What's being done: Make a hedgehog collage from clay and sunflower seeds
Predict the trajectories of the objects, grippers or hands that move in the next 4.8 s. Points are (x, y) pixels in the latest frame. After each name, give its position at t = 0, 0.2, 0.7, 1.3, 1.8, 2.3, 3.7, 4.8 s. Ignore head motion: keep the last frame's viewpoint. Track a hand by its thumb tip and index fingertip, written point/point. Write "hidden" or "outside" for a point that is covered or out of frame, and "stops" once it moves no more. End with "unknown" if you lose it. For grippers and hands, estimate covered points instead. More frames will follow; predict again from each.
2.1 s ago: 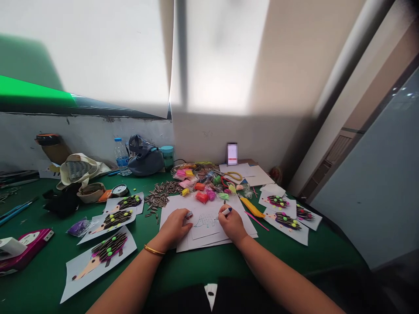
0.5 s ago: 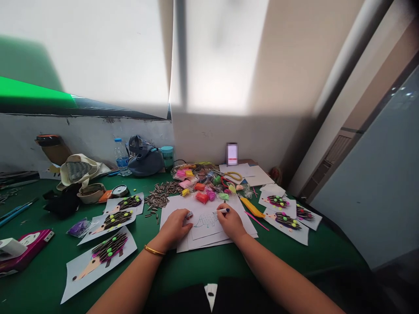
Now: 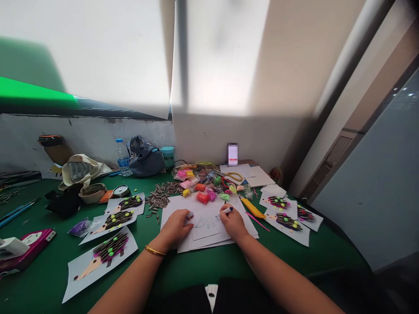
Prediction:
white marker pen with blue end: (227, 211) (229, 210) (230, 210) (211, 213) (216, 218) (223, 208) (216, 203) (216, 203)
small marker cap: (190, 215) (190, 215) (190, 216) (193, 218) (201, 223) (217, 202) (214, 200) (214, 200)
left hand: (190, 225)/(192, 218) (191, 225)/(192, 217) (190, 224)/(192, 216) (194, 219)/(195, 220) (202, 225)/(199, 231) (192, 218)/(194, 207) (188, 220)/(193, 215) (191, 232)/(193, 216)
right hand: (223, 212)/(221, 213) (224, 212)/(222, 213) (224, 209)/(222, 210) (211, 209)/(208, 213) (218, 211)/(214, 219) (229, 211)/(225, 203) (224, 210)/(219, 210) (222, 211)/(217, 211)

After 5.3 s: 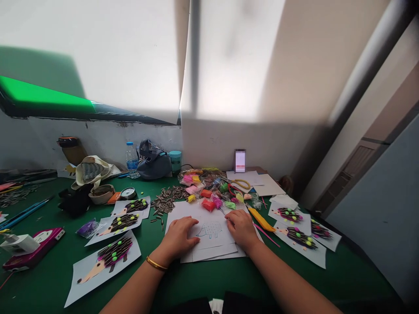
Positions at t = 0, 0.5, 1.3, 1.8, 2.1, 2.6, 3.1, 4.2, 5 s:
bag of magenta clay: (218, 203) (217, 201) (215, 216) (214, 222) (216, 222) (216, 225) (219, 203) hidden (217, 203)
clear bag of pale peach clay: hidden hidden hidden hidden hidden hidden hidden (214, 209) (213, 220)
left hand: (197, 240)/(199, 223) (196, 241)/(198, 223) (208, 218)/(208, 210) (214, 224)/(213, 218) (213, 223)/(215, 221) (213, 223)/(215, 229) (196, 213)/(196, 208) (210, 227)/(206, 214) (204, 221)/(202, 218)
right hand: (229, 220)/(225, 219) (218, 203)/(220, 201) (214, 223)/(212, 216) (213, 227)/(214, 228) (213, 227)/(212, 214) (211, 228)/(211, 227) (222, 202)/(222, 196) (218, 203)/(219, 200) (216, 216)/(215, 214)

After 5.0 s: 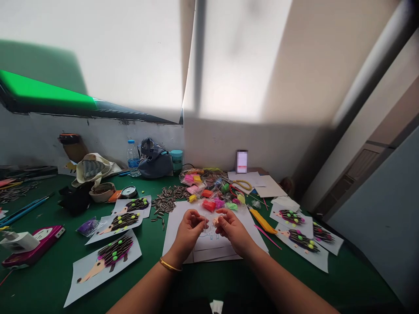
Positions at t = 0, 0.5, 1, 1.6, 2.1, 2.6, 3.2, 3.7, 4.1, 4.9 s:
clear bag of pale peach clay: (215, 222) (216, 223) (214, 224) (211, 224) (213, 225) (212, 226) (212, 228) (214, 228) (214, 227) (210, 229)
left hand: (206, 222)/(203, 219) (209, 225)/(207, 224) (206, 225)/(211, 222) (212, 228)/(213, 224) (212, 230)/(214, 223) (211, 225)/(213, 223) (214, 231)/(214, 230) (215, 231)/(214, 232) (214, 229)/(213, 226) (214, 230)/(213, 232)
right hand: (218, 217)/(217, 215) (215, 223)/(218, 222) (214, 230)/(211, 219) (215, 227)/(211, 223) (216, 225)/(216, 221) (214, 228)/(216, 226) (213, 230)/(216, 228) (216, 233)/(216, 231) (215, 227)/(217, 226) (216, 232)/(212, 232)

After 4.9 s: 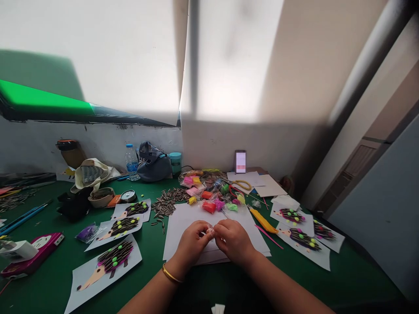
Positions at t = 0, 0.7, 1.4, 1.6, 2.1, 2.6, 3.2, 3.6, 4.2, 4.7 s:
clear bag of pale peach clay: (211, 230) (211, 230) (212, 231) (213, 230) (214, 234) (214, 231) (216, 232) (216, 229) (231, 214) (229, 213)
left hand: (214, 231)/(213, 234) (214, 233)/(214, 234) (213, 233)/(213, 235) (213, 232)/(213, 234) (214, 234)/(213, 234) (211, 234)/(214, 231) (213, 232)/(215, 229) (210, 227)/(211, 227) (207, 225)/(206, 218) (202, 221)/(204, 213)
right hand: (216, 234)/(212, 234) (217, 232)/(214, 233) (217, 234)/(214, 233) (218, 234)/(215, 231) (218, 234)/(216, 235) (218, 235)/(217, 231) (219, 234)/(216, 227) (218, 235)/(216, 227) (240, 215)/(235, 211) (237, 223)/(229, 220)

